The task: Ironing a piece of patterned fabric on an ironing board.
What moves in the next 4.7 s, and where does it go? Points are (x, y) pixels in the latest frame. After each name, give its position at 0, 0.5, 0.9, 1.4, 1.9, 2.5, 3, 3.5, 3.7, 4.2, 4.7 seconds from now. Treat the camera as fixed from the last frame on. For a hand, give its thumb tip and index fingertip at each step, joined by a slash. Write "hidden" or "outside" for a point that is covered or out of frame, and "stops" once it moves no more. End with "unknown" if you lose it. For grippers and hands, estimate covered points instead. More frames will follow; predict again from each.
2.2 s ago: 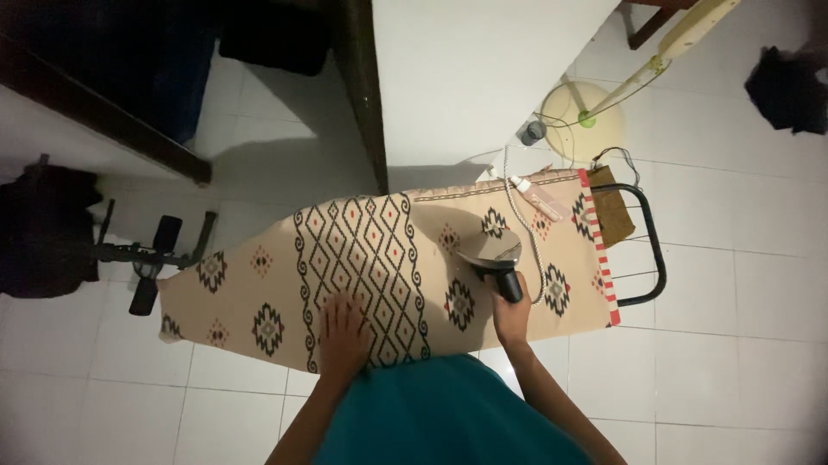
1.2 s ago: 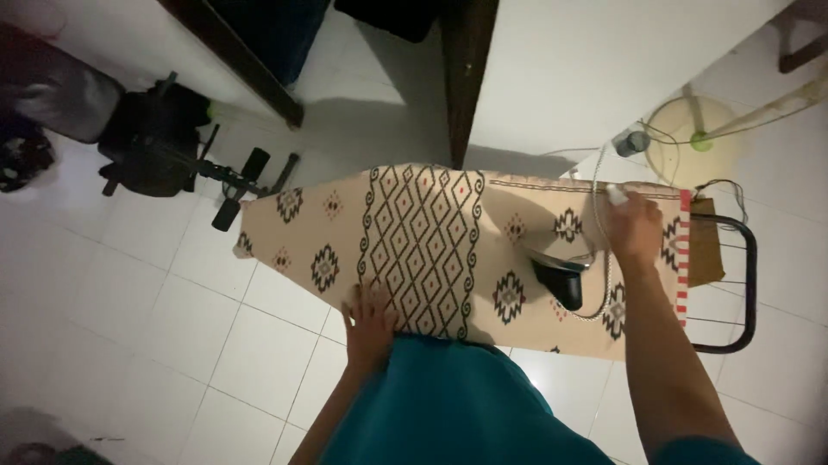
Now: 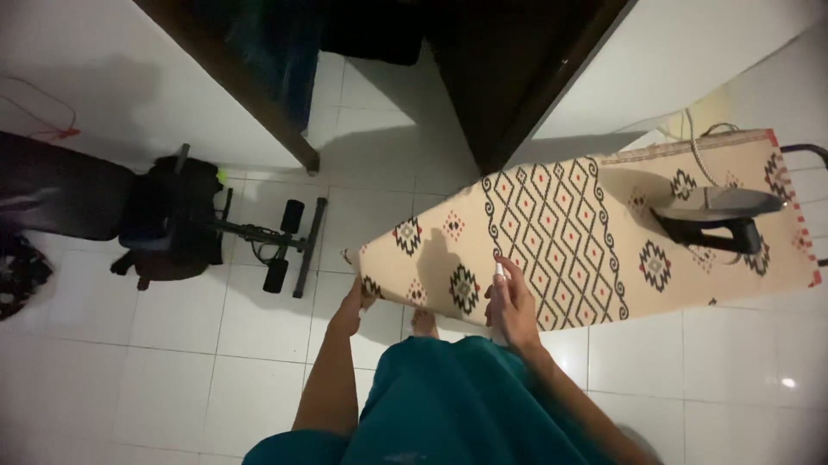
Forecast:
black and teal clothes iron: (715, 218) (715, 218) (715, 218) (715, 218) (716, 219) outside outside outside outside outside outside
small pink spray bottle: (501, 300) (500, 290) (588, 347) (713, 362) (754, 261) outside outside outside outside outside outside
beige patterned fabric: (554, 243) (556, 243) (540, 245) (536, 245) (536, 245) (536, 245) (560, 241) (619, 247) (582, 253) (561, 249) (580, 248)
left hand: (372, 281)/(362, 277) (334, 281)/(342, 286) (308, 277)/(317, 278) (511, 261)/(505, 229) (569, 250)/(551, 226) (692, 234)/(687, 214) (773, 186)/(781, 180) outside (817, 224)/(798, 222) (811, 249)/(815, 245) (822, 284)/(826, 281)
right hand: (500, 274)/(497, 258) (493, 272)/(492, 256) (595, 315)/(603, 299) (729, 332)/(731, 330) (725, 256)/(731, 235) outside outside outside outside outside outside

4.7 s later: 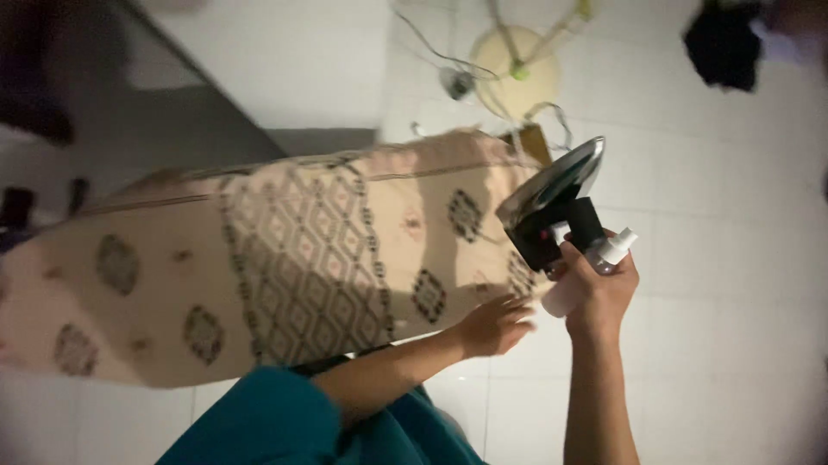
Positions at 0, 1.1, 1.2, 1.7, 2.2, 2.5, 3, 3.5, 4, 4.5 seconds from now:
black and teal clothes iron: (554, 207) (201, 264) (201, 261) (211, 261) (211, 261) (211, 261) (211, 261) (210, 269) (196, 253) (148, 219)
small pink spray bottle: (582, 276) (100, 274) (91, 277) (82, 292) (103, 191) (75, 203) (332, 264) (309, 260) stops
beige patterned fabric: (305, 262) (309, 223) stops
left hand: (517, 323)/(523, 319) outside outside (14, 290)/outside (78, 334)/(77, 329) (20, 338)/outside (77, 206)/(71, 173) (75, 224)/(57, 192) outside (13, 226)/(32, 235)
right hand: (562, 245)/(581, 231) (96, 294)/(112, 276) (91, 288)/(101, 266) (78, 275)/(87, 239) (76, 162)/(89, 137) (60, 170)/(71, 138) (326, 262)/(344, 236) (96, 315)/(93, 274) (88, 278)/(80, 251) (14, 215)/(46, 190)

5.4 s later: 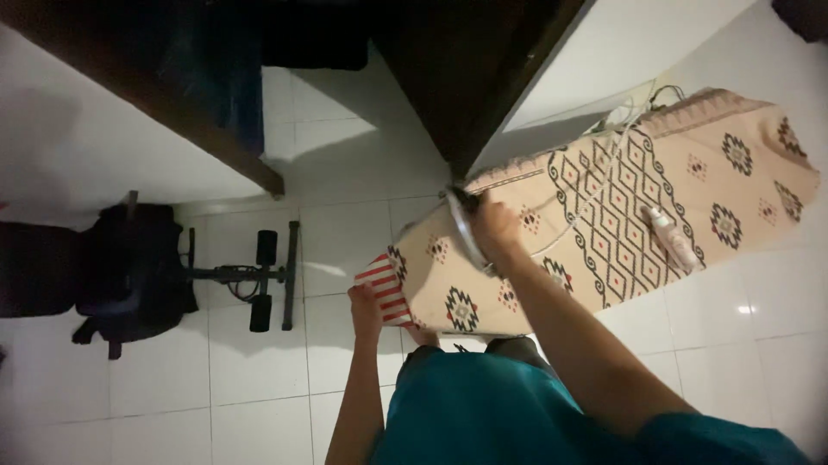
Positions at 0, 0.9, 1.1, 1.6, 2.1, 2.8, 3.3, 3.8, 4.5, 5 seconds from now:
black and teal clothes iron: (472, 230) (516, 221) (477, 229) (448, 285) (516, 214) (457, 292) (467, 299) (469, 280) (461, 275) (452, 254)
left hand: (367, 282)/(363, 285) (356, 290)/(350, 292) (351, 290)/(347, 292) (352, 293)/(352, 293) (355, 293)/(355, 290) (354, 294)/(356, 291) (355, 284)/(356, 284) (363, 274)/(363, 278) (382, 255)/(383, 253) (399, 221)/(398, 229)
right hand: (471, 210)/(488, 199) (519, 202)/(538, 197) (485, 208)/(490, 202) (444, 296)/(440, 266) (514, 191)/(534, 186) (439, 313)/(433, 285) (454, 321)/(461, 300) (450, 298)/(462, 275) (485, 269)/(493, 284) (461, 252)/(471, 271)

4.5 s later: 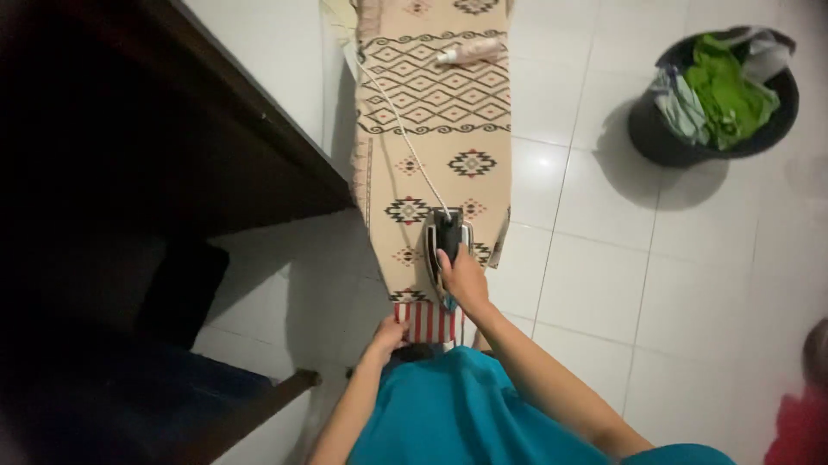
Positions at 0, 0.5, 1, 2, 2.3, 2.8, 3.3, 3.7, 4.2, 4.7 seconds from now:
black and teal clothes iron: (449, 252) (421, 256) (409, 286) (367, 258) (374, 294) (404, 261) (386, 285) (446, 262) (420, 274) (424, 227)
left hand: (408, 320)/(408, 316) (380, 299)/(388, 300) (364, 298)/(371, 306) (327, 267)/(342, 274) (327, 267)/(345, 272) (343, 274)/(350, 275) (355, 277)/(350, 272) (375, 284)/(374, 279) (369, 273)/(371, 270) (353, 270)/(368, 278)
right hand: (438, 253)/(457, 245) (415, 273)/(436, 266) (407, 289)/(427, 292) (364, 261)/(386, 257) (372, 303)/(394, 294) (401, 257)/(423, 260) (386, 289)/(407, 284) (451, 257)/(471, 262) (422, 277)/(441, 277) (425, 221)/(443, 224)

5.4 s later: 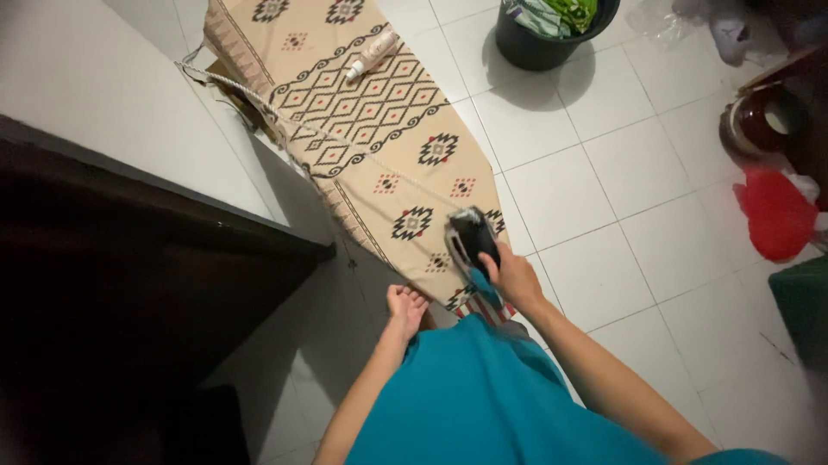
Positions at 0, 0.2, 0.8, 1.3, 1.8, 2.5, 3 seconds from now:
black and teal clothes iron: (475, 256) (459, 239) (459, 248) (442, 261) (461, 220) (470, 156) (445, 129)
left hand: (404, 284)/(408, 292) (401, 283)/(412, 289) (400, 280)/(422, 278) (405, 267)/(424, 263) (405, 277)/(421, 275) (436, 263)/(429, 271) (416, 246)/(392, 251)
right hand: (478, 258)/(489, 249) (461, 237)/(474, 231) (462, 248)/(478, 240) (454, 265)/(470, 253) (461, 216)/(481, 213) (467, 145)/(486, 143) (442, 128)/(457, 116)

